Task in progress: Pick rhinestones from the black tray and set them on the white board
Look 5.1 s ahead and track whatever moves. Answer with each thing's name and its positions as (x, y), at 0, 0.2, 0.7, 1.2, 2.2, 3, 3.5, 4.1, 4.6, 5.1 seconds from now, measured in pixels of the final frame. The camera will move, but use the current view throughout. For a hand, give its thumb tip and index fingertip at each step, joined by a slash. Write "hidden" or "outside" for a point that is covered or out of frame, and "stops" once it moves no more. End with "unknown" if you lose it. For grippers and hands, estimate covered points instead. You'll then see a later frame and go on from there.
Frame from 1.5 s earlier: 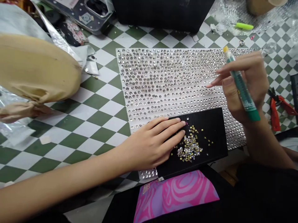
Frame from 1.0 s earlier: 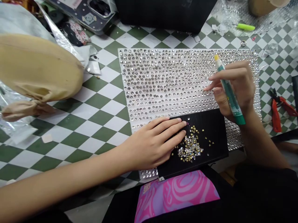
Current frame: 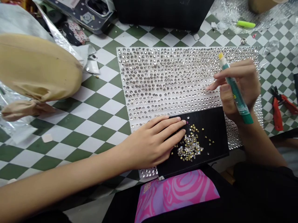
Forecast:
green rhinestone picker pen with yellow tip: (236, 89) (235, 89) (234, 90) (234, 89) (238, 89) (237, 89) (249, 96) (236, 113) (274, 131) (235, 128)
right hand: (220, 88)/(214, 78) (219, 88)/(214, 78) (219, 89)/(214, 78) (220, 88)/(214, 77) (224, 87)/(217, 77) (223, 85)/(216, 77) (228, 94)/(220, 87) (216, 110)/(204, 113) (236, 122)/(215, 113) unknown

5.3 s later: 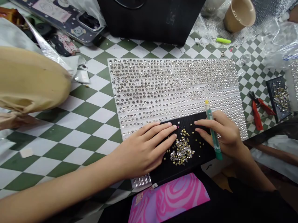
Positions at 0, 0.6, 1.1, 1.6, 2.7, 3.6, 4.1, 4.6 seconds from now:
green rhinestone picker pen with yellow tip: (213, 131) (208, 130) (210, 132) (210, 132) (231, 123) (235, 84) (250, 87) (212, 134)
right hand: (197, 128)/(195, 123) (195, 125)/(192, 124) (197, 126)/(193, 125) (196, 126)/(194, 125) (212, 117)/(209, 117) (222, 87)/(222, 77) (237, 85)/(240, 69) (213, 126)/(202, 121)

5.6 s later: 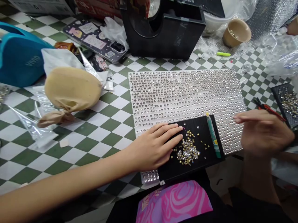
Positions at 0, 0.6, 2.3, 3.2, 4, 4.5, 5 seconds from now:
right hand: (258, 121)/(245, 121) outside/(292, 105) unknown

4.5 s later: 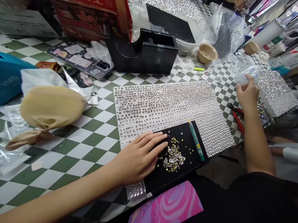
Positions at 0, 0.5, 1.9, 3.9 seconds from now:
right hand: (237, 87)/(241, 78) (264, 88)/(272, 77) (206, 52)/(208, 47) (195, 53)/(198, 52)

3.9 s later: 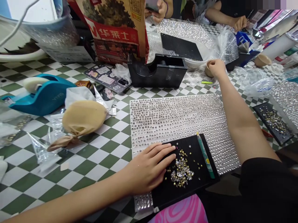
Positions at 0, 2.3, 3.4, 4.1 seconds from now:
left hand: (164, 169)/(176, 158) (165, 167)/(176, 157) (165, 166)/(177, 157) (164, 163)/(176, 159)

